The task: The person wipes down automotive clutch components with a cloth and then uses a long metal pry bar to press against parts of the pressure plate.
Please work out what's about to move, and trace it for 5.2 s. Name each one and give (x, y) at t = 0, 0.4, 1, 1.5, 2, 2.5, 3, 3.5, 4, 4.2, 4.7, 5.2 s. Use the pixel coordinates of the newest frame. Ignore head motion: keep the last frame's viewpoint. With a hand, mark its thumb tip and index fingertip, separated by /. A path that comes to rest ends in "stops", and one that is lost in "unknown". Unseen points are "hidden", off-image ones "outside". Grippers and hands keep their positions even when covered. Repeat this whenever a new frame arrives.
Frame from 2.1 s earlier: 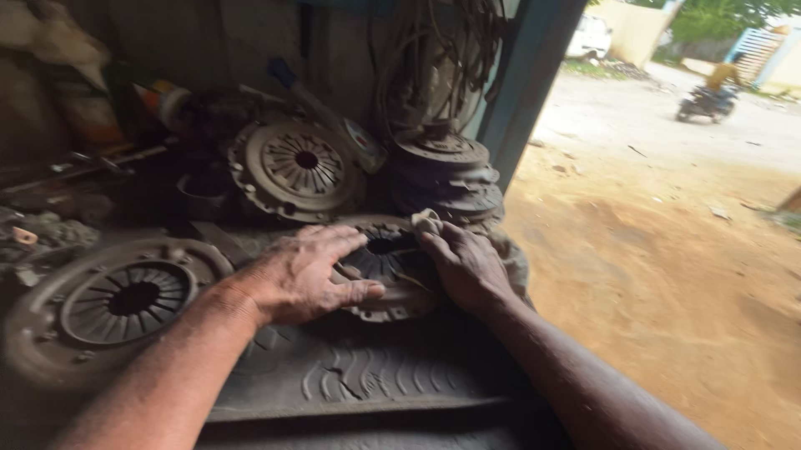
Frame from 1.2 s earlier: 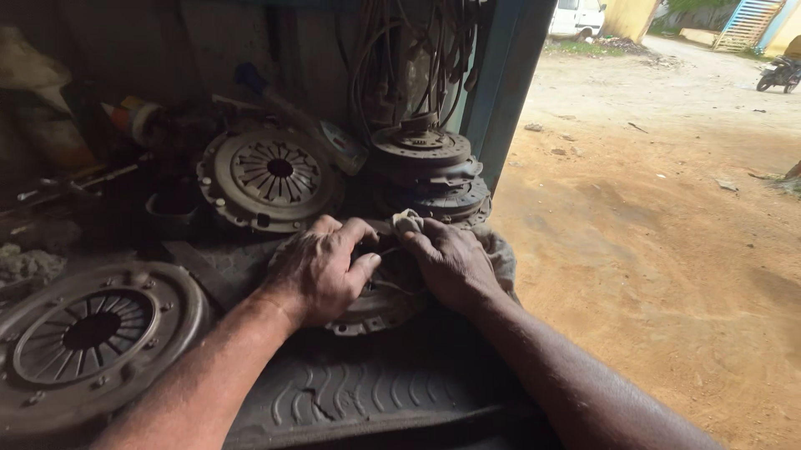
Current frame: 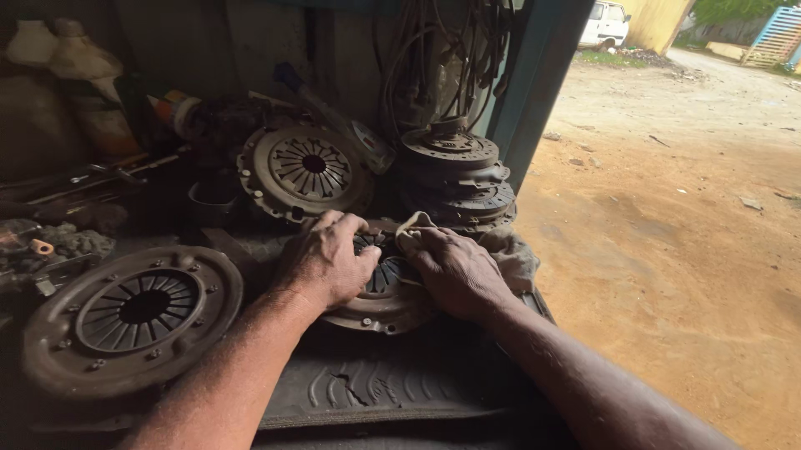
dirty beige cloth rag: (503, 254) (502, 257) (512, 249) (500, 259) (492, 261) (483, 266) (453, 277) (454, 291) (377, 305) (362, 307) (385, 326) (469, 292)
small clutch pressure plate: (382, 275) (378, 275) (378, 266) (375, 263) (375, 262) (373, 263) (372, 263) (381, 253) (381, 257) (376, 252) (385, 259) (380, 263)
left hand: (374, 254)/(361, 225) (367, 253)/(364, 227) (377, 248)/(352, 220) (394, 266)/(360, 223) (392, 265)/(360, 227) (391, 267)/(358, 227) (389, 261)/(360, 227) (371, 246)/(363, 226) (371, 245)/(363, 224) (372, 240)/(363, 221) (370, 247)/(362, 224) (367, 246)/(361, 226)
right hand: (409, 246)/(407, 239) (410, 250)/(406, 240) (446, 231)/(436, 229) (408, 274)/(415, 257) (388, 285)/(419, 226) (396, 306)/(424, 240) (402, 352)/(395, 322) (323, 350)/(306, 327) (374, 355)/(354, 319) (390, 370)/(360, 310) (409, 374)/(371, 315) (511, 299)/(488, 275)

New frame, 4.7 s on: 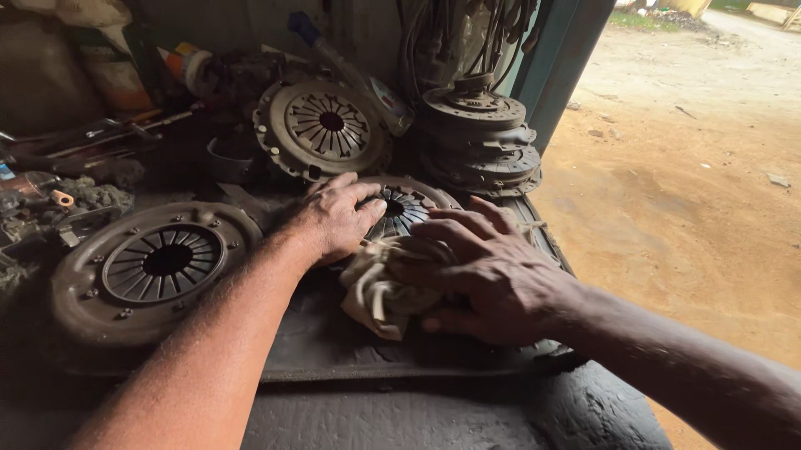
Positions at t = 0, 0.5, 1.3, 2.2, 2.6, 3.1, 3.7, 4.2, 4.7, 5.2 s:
dirty beige cloth rag: (403, 283) (484, 254) (388, 248) (476, 262) (466, 245) (453, 218) (453, 195) (413, 215) (408, 214) (414, 222)
small clutch pressure plate: (400, 217) (393, 223) (401, 206) (388, 225) (383, 228) (385, 225) (392, 218) (381, 201) (403, 204) (388, 218)
left hand: (384, 206)/(374, 183) (381, 204)/(373, 185) (381, 205)/(374, 183) (361, 183)/(337, 174) (365, 183)/(320, 161) (358, 187)/(315, 177) (361, 191)/(320, 215) (358, 197)/(318, 189) (325, 206)/(336, 186) (335, 199)/(333, 194)
right hand: (426, 330)/(389, 270) (527, 261)/(505, 237) (396, 294)/(372, 270) (451, 230)/(457, 222) (450, 220)/(455, 191) (432, 223)/(438, 200) (439, 275)/(458, 200) (427, 268)/(402, 229) (349, 285)/(320, 240) (462, 295)/(424, 244)

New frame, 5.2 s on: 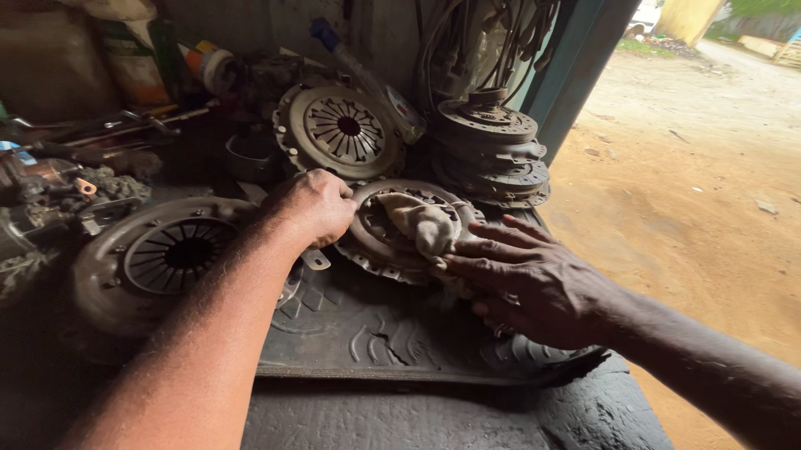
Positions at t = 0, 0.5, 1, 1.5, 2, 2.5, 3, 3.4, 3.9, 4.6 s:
dirty beige cloth rag: (432, 235) (415, 212) (468, 232) (389, 243) (496, 259) (267, 17) (273, 142) (293, 163) (242, 160) (268, 154)
small clutch pressure plate: (403, 229) (421, 213) (424, 215) (412, 224) (405, 228) (412, 221) stops
long flat metal bar: (309, 255) (309, 255) (309, 255) (309, 255) (309, 255) (309, 255) (289, 233) (328, 199) (414, 178) (567, 70)
left hand: (352, 207)/(349, 202) (361, 180)/(338, 197) (372, 188)/(349, 205) (369, 196)/(350, 207) (373, 191)/(349, 195) (338, 61)/(344, 40) (243, 110)/(210, 58) (272, 93)/(248, 69) (367, 120)/(340, 110) (371, 182)/(352, 162)
right hand: (477, 310)/(441, 257) (385, 307)/(358, 234) (350, 326)/(322, 246) (442, 309)/(395, 264) (554, 278)/(543, 274) outside (317, 261)/(303, 216) (389, 200)/(371, 187) (490, 206)/(473, 197) (534, 180)/(526, 176)

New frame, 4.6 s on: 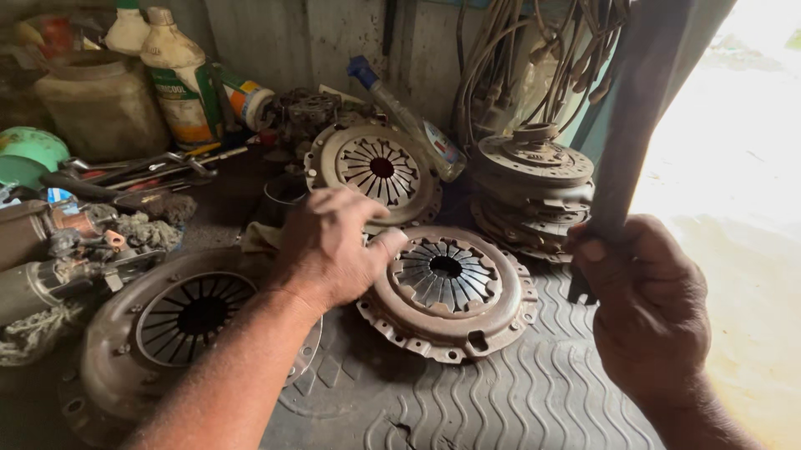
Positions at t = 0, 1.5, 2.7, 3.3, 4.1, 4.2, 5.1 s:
small clutch pressure plate: (446, 285) (444, 283) (442, 283) (447, 288) (447, 287) (445, 286) (429, 277)
long flat metal bar: (632, 119) (685, 232) (677, 210) (664, 270) (675, 275) (661, 253) (618, 249)
left hand: (400, 235)/(381, 212) (412, 364)/(409, 237) (410, 360)/(410, 237) (413, 366)/(412, 237) (412, 365)/(411, 238) (412, 365)/(413, 239) (393, 359)/(393, 252)
right hand: (590, 244)/(580, 238) (524, 278)/(517, 277) (509, 272)/(500, 276) (522, 312)/(513, 289) (492, 329)/(486, 315) (479, 322)/(472, 311) (419, 298)/(414, 283)

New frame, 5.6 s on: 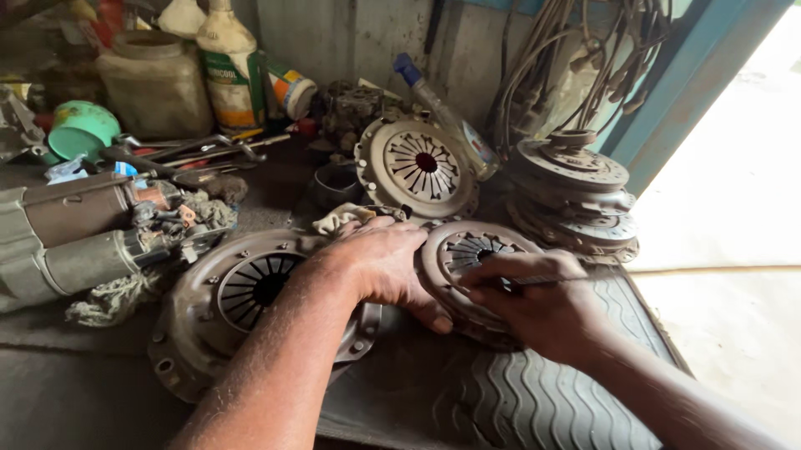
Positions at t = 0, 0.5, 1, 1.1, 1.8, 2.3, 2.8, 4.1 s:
long flat metal bar: (651, 271) (648, 273) (648, 264) (653, 223) (598, 181) (591, 163) (665, 173) (520, 96)
left hand: (439, 341)/(430, 248) (431, 334)/(432, 254) (433, 331)/(434, 254) (437, 335)/(435, 258) (431, 338)/(432, 252) (432, 339)/(431, 267) (429, 339)/(428, 266) (431, 338)/(429, 252)
right hand: (476, 295)/(467, 282) (483, 307)/(473, 293) (483, 295)/(476, 279) (465, 279)/(459, 264) (438, 245)/(437, 230) (443, 236)/(443, 224) (483, 221)/(489, 202) (439, 222)/(454, 205)

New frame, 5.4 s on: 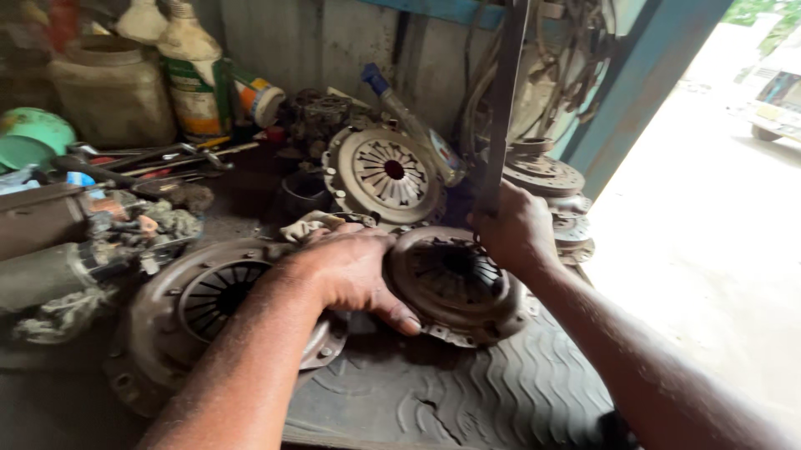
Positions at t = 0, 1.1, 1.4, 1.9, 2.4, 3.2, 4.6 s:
long flat metal bar: (506, 94) (457, 111) (428, 111) (640, 331) (606, 317) (485, 407) (584, 442)
left hand: (406, 339)/(404, 245) (407, 341)/(398, 258) (410, 341)/(402, 260) (375, 326)/(371, 249) (377, 323)/(377, 245) (374, 320)/(376, 246) (378, 315)/(377, 241)
right hand: (472, 214)/(480, 199) (409, 260)/(417, 253) (396, 238)/(402, 229) (486, 319)/(479, 310) (432, 322)/(434, 309) (411, 342)/(395, 321) (417, 325)/(401, 317)

